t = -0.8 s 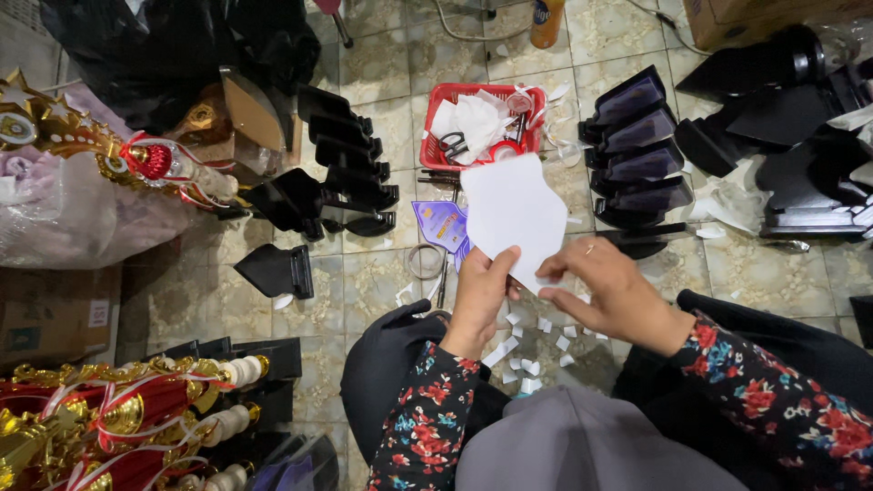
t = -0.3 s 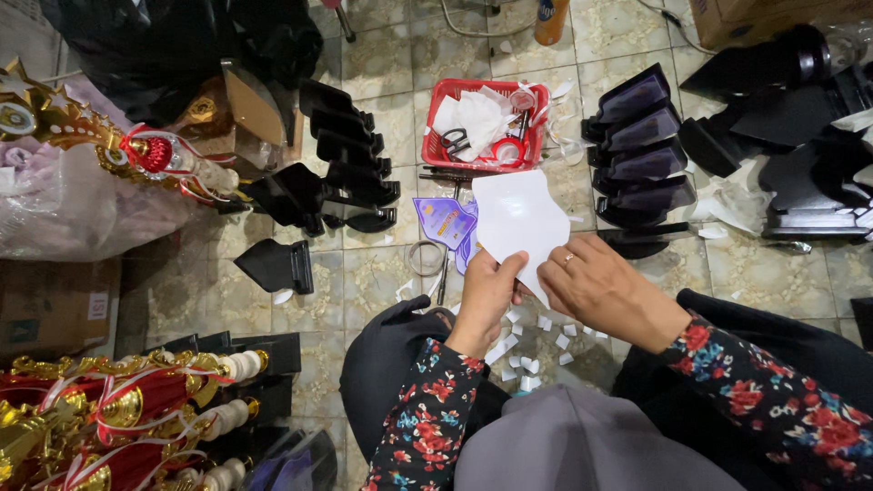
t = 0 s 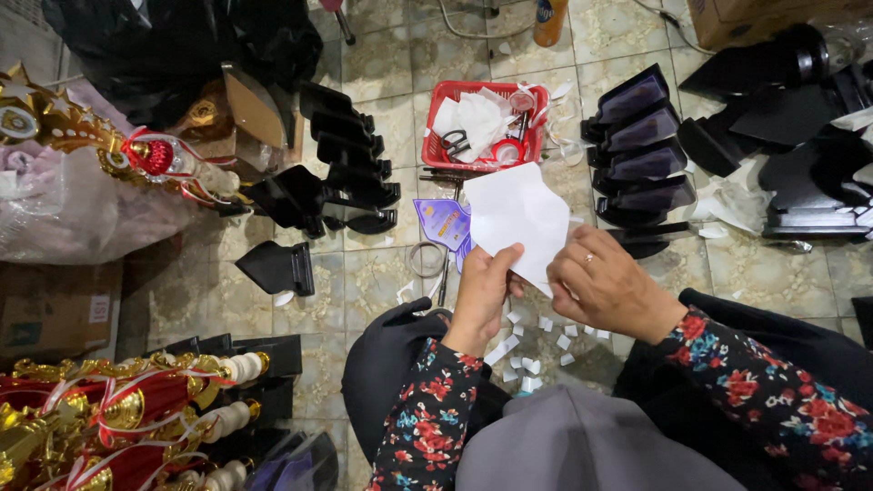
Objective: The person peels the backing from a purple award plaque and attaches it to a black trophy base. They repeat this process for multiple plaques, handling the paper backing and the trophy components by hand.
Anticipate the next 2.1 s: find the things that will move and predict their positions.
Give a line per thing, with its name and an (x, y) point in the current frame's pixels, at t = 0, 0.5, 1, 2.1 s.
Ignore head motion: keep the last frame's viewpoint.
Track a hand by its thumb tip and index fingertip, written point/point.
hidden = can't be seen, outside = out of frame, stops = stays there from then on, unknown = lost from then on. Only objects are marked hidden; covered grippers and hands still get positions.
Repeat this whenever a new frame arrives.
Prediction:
left hand: (522, 252)/(524, 255) (527, 258)/(524, 259) (481, 231)/(502, 241) (477, 239)/(467, 232)
right hand: (545, 291)/(560, 283) (544, 292)/(553, 293) (560, 322)/(570, 299) (545, 295)/(547, 283)

